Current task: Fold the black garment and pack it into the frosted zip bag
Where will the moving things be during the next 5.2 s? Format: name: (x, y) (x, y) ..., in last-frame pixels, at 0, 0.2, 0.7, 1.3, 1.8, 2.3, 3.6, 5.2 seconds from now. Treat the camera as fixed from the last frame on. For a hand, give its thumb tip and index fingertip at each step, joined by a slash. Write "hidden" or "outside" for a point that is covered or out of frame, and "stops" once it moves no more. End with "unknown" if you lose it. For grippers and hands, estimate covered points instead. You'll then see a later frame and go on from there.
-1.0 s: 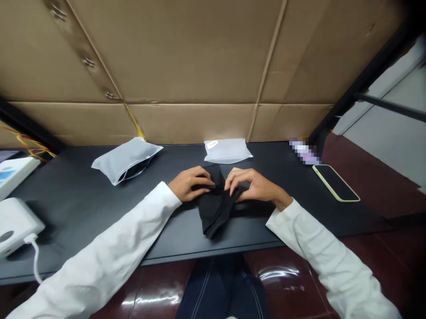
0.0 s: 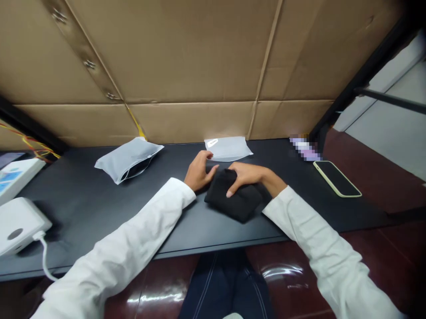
black garment: (233, 197) (233, 149) (211, 177) (222, 170) (224, 171) (223, 166) hidden hidden
frosted zip bag with white label: (228, 148) (211, 149) (235, 155) (222, 147) (227, 153) (224, 157) (225, 152) (221, 153)
left hand: (217, 166)/(214, 158) (213, 158)/(213, 148) (211, 162)/(212, 166) (210, 162)/(223, 154) (219, 169)/(234, 160) (217, 169)/(211, 168) (215, 161)/(213, 164) (205, 167)/(204, 156)
right hand: (228, 197)/(226, 186) (233, 155)/(235, 144) (220, 180)/(208, 180) (233, 163)/(218, 157) (229, 167)/(230, 159) (232, 168)/(236, 151) (234, 159)/(231, 160) unknown

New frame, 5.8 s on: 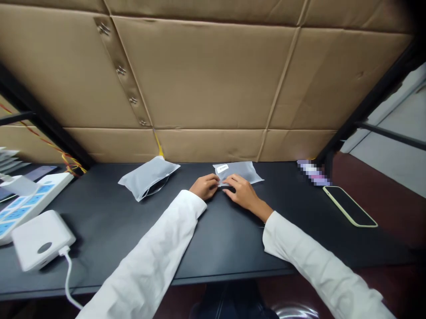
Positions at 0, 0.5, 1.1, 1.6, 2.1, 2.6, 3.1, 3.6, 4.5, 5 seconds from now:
black garment: hidden hidden hidden (235, 179) (233, 185) (236, 185) (248, 174) (239, 216) (218, 215) (227, 213)
frosted zip bag with white label: (237, 172) (239, 170) (233, 169) (232, 172) (227, 172) (230, 174) (222, 173) (235, 172) stops
left hand: (218, 185)/(220, 187) (228, 188)/(225, 194) (216, 178)/(217, 183) (222, 181)/(221, 181) (223, 183)/(229, 184) (224, 182)/(229, 183) (215, 176)/(217, 176) (229, 192)/(232, 190) (206, 189)/(207, 193) (210, 208)/(205, 199)
right hand: (224, 190)/(222, 186) (230, 188)/(229, 191) (259, 175)/(257, 177) (248, 181)/(251, 174) (238, 188)/(231, 177) (241, 187)/(239, 183) (255, 175)/(253, 170) (241, 200)/(240, 188) (247, 206)/(233, 195) (267, 183)/(264, 185)

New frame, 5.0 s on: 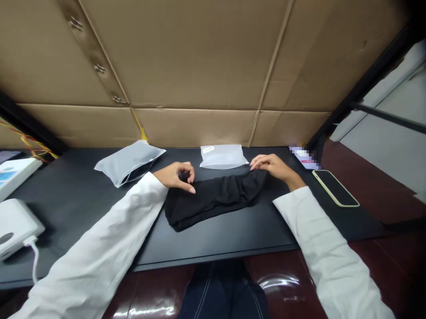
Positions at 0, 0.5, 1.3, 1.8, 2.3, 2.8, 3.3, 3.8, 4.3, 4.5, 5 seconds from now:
black garment: (213, 198) (219, 186) (207, 213) (210, 212) (216, 207) (216, 208) (215, 209) (214, 212) (223, 198) (227, 199) (236, 204)
left hand: (195, 194)/(190, 185) (187, 192)/(191, 187) (186, 175)/(185, 172) (176, 197)/(192, 188) (199, 206)/(204, 196) (204, 217)/(209, 200) (205, 216)/(209, 199) (205, 215)/(210, 198) (213, 254)/(220, 237) (217, 241)/(217, 236) (218, 262)/(236, 224)
right hand: (256, 167)/(253, 170) (260, 197)/(248, 184) (246, 176)/(246, 178) (253, 189)/(251, 189) (252, 174)/(251, 172) (256, 191)/(253, 185) (239, 189)/(246, 188) (249, 195)/(256, 191) (252, 183)/(257, 181) (254, 189)/(259, 185) (258, 165)/(260, 162)

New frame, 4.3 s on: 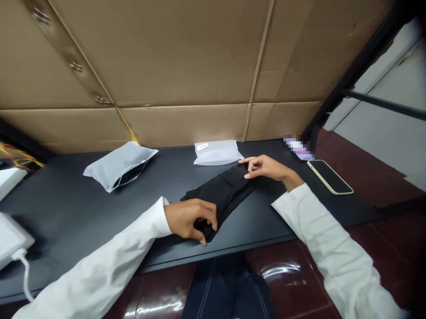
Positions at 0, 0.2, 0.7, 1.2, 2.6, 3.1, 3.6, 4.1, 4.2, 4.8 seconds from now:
black garment: (218, 195) (222, 197) (232, 201) (238, 207) (226, 207) (254, 138) (202, 188) (216, 180) (217, 178) (214, 174)
frosted zip bag with white label: (218, 152) (218, 152) (218, 152) (218, 152) (218, 152) (218, 154) (228, 160) (224, 154) (215, 152) (227, 156)
left hand: (211, 252)/(218, 234) (214, 239)/(214, 235) (216, 260)/(232, 220) (215, 268)/(243, 233) (219, 175)/(222, 170) (201, 160)/(206, 158) (210, 169)/(217, 162) (214, 174)/(216, 151) (213, 173)/(221, 155) (215, 174)/(233, 162)
right hand: (247, 178)/(253, 176) (249, 184)/(254, 180) (252, 160)/(255, 156) (255, 169)/(256, 152) (226, 205)/(214, 180) (256, 136)/(254, 134) (217, 192)/(201, 190) (222, 179)/(209, 174) (222, 175)/(211, 167) (225, 167)/(227, 163)

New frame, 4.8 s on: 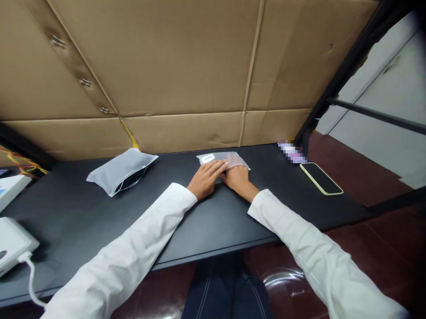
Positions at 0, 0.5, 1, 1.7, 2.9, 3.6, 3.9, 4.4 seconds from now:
frosted zip bag with white label: (223, 160) (222, 161) (214, 160) (211, 158) stops
left hand: (212, 178)/(229, 166) (200, 172)/(212, 157) (197, 171)/(210, 157) (207, 169)/(206, 172) (203, 175)/(212, 171) (212, 173)/(209, 179) (216, 176)/(216, 175) (209, 168)/(209, 169)
right hand: (221, 171)/(224, 167) (214, 177)/(209, 171) (218, 170)/(219, 162) (222, 169)/(230, 166) (223, 174)/(216, 174) (220, 175)/(218, 176) (220, 173)/(217, 175) (220, 167)/(220, 169)

